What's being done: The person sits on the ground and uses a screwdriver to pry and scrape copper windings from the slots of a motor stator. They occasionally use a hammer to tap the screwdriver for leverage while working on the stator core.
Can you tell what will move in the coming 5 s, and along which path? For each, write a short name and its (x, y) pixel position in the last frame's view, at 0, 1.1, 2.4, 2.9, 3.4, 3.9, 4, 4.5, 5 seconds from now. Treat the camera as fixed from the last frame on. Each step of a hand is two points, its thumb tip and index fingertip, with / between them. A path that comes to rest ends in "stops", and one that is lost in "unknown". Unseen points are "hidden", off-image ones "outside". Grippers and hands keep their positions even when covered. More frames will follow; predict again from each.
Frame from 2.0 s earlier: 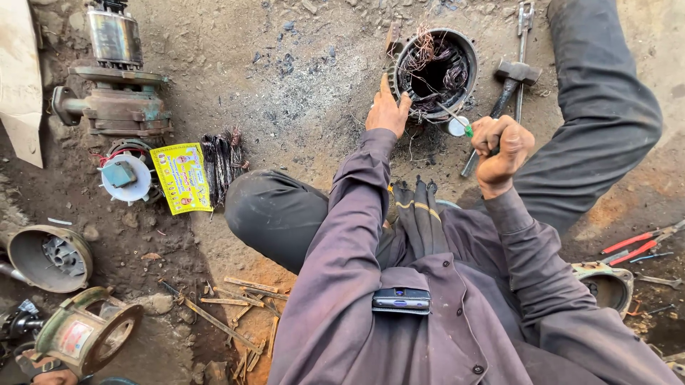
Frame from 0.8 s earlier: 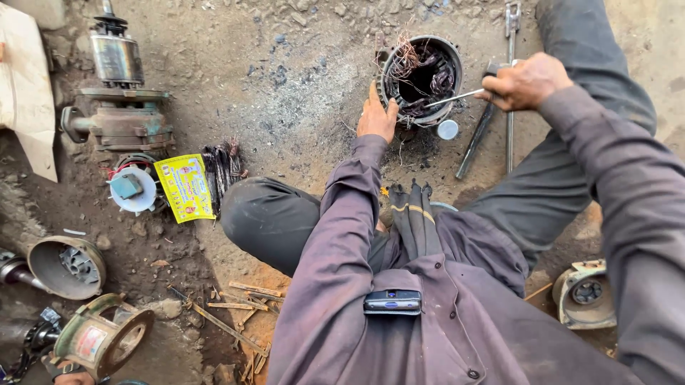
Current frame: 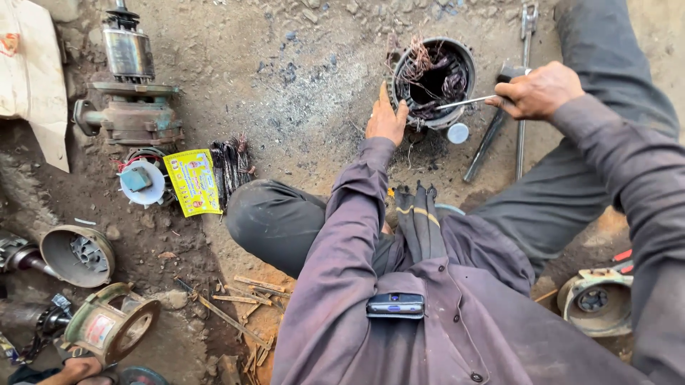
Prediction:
green-handled screwdriver: (487, 98) (479, 117) (500, 100) (500, 100) (500, 100) (500, 100) (500, 100) (469, 136) (498, 115)
small sledge hammer: (496, 121) (496, 121) (496, 121) (496, 110) (648, 174) outside outside hidden hidden
right hand: (486, 102)/(503, 93) (465, 119)/(488, 121) (498, 139)/(498, 137) (470, 106)/(459, 120) (567, 127)/(547, 131) (546, 89)/(610, 72) (513, 88)/(559, 46) (459, 151)/(477, 153) (500, 128)/(516, 112)

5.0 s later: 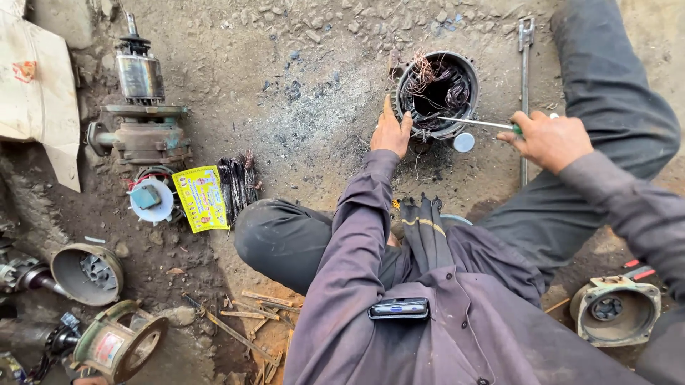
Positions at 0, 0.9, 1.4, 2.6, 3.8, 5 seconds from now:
green-handled screwdriver: (501, 126) (493, 89) (480, 88) (457, 151) (460, 153) (473, 131)
right hand: (503, 139)/(519, 122) (484, 97)/(511, 74) (470, 78)/(506, 63) (460, 161)/(466, 150) (453, 167)/(460, 163) (541, 92)/(518, 119)

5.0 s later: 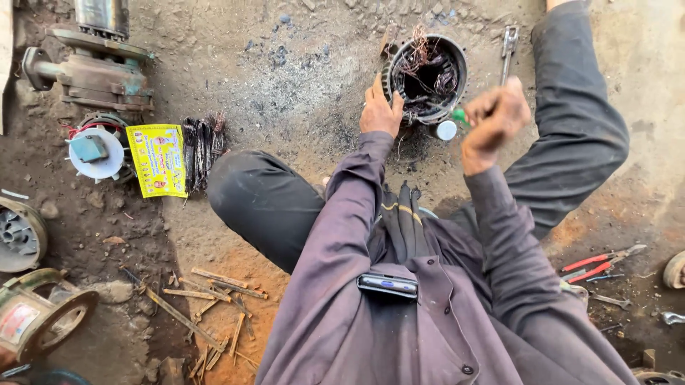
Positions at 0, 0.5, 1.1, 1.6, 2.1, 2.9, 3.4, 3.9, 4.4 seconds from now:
green-handled screwdriver: (454, 113) (430, 89) (446, 109) (444, 122) (427, 90) (438, 125) (452, 113) (438, 66) (459, 70)
left hand: (398, 87)/(375, 66) (397, 87)/(375, 67) (403, 81)/(377, 64) (401, 82)/(376, 63) (406, 99)/(376, 70) (405, 103)/(378, 74) (402, 102)/(375, 73) (405, 107)/(377, 76) (404, 97)/(374, 67)
right hand: (519, 84)/(494, 109) (444, 38)/(442, 71) (487, 64)/(469, 68) (507, 109)/(488, 127) (467, 23)/(449, 57) (464, 134)/(460, 151) (490, 99)/(462, 116) (477, 3)/(457, 33) (510, 5)/(495, 50)

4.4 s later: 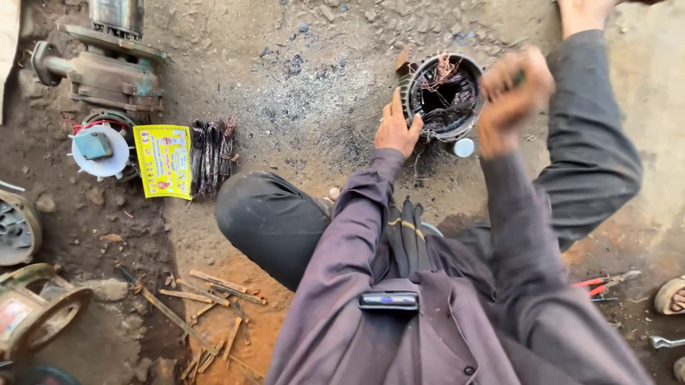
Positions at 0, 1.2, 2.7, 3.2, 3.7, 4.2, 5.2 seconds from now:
green-handled screwdriver: (484, 98) (456, 164) (526, 199) (474, 159) (468, 165) (465, 164) (457, 170)
motor stator with copper windings: (444, 97) (441, 96) (420, 110) stops
left hand: (419, 114)/(391, 82) (433, 22)/(437, 35) (392, 102)/(417, 24) (386, 101)/(367, 75) (410, 161)/(413, 130) (402, 147)/(399, 114) (361, 101)/(363, 101)
right hand: (543, 41)/(523, 82) (467, 127)/(465, 127) (571, 186)/(538, 190) (514, 165)/(491, 177) (505, 175)/(486, 186) (460, 171)/(477, 169) (459, 183)/(472, 177)

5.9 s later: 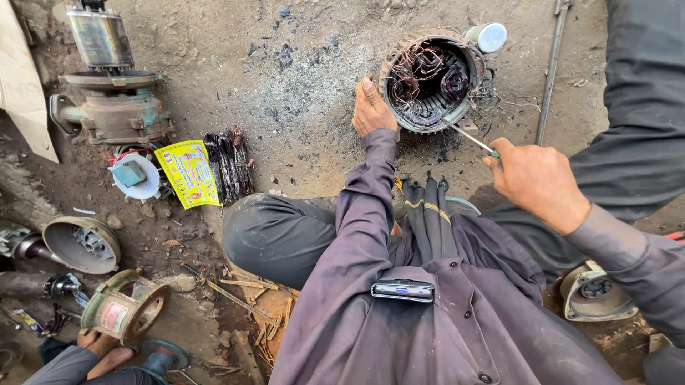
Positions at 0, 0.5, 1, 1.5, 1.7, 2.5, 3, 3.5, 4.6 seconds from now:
green-handled screwdriver: (488, 149) (486, 154) (478, 150) (431, 129) (450, 147) (484, 148) (479, 153) (440, 141) (467, 157)
left hand: (361, 80)/(363, 76) (365, 67)/(360, 61) (365, 70)/(363, 66) (366, 66)/(359, 60) (366, 72)/(365, 68) (365, 71)/(365, 68) (363, 75)/(363, 73) (360, 64)/(355, 64) (422, 134)/(419, 115)
right hand: (488, 160)/(499, 152) (485, 163)/(493, 148) (471, 164)/(486, 151) (430, 152)/(438, 144) (446, 177)/(457, 157) (487, 168)/(482, 145) (480, 171)/(478, 146) (439, 163)/(446, 138) (467, 174)/(470, 154)

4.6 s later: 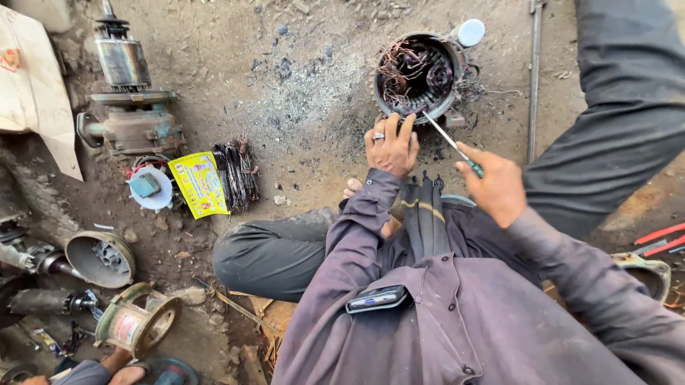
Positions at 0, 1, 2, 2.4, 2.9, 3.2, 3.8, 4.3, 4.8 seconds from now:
green-handled screwdriver: (458, 150) (449, 150) (437, 129) (413, 108) (434, 79) (507, 95) (485, 118) (466, 125) (494, 114)
left hand: (414, 131)/(409, 114) (390, 120)/(396, 111) (367, 102)/(357, 95) (370, 96)/(371, 89) (378, 102)/(367, 90) (372, 100)/(361, 84) stops
right hand: (459, 166)/(460, 146) (452, 169)/(454, 149) (437, 138)/(441, 122) (419, 92)/(411, 94) (461, 29)/(445, 54) (642, 64)/(574, 92) (565, 90)/(534, 118) (472, 131)/(484, 102) (487, 128)/(510, 117)

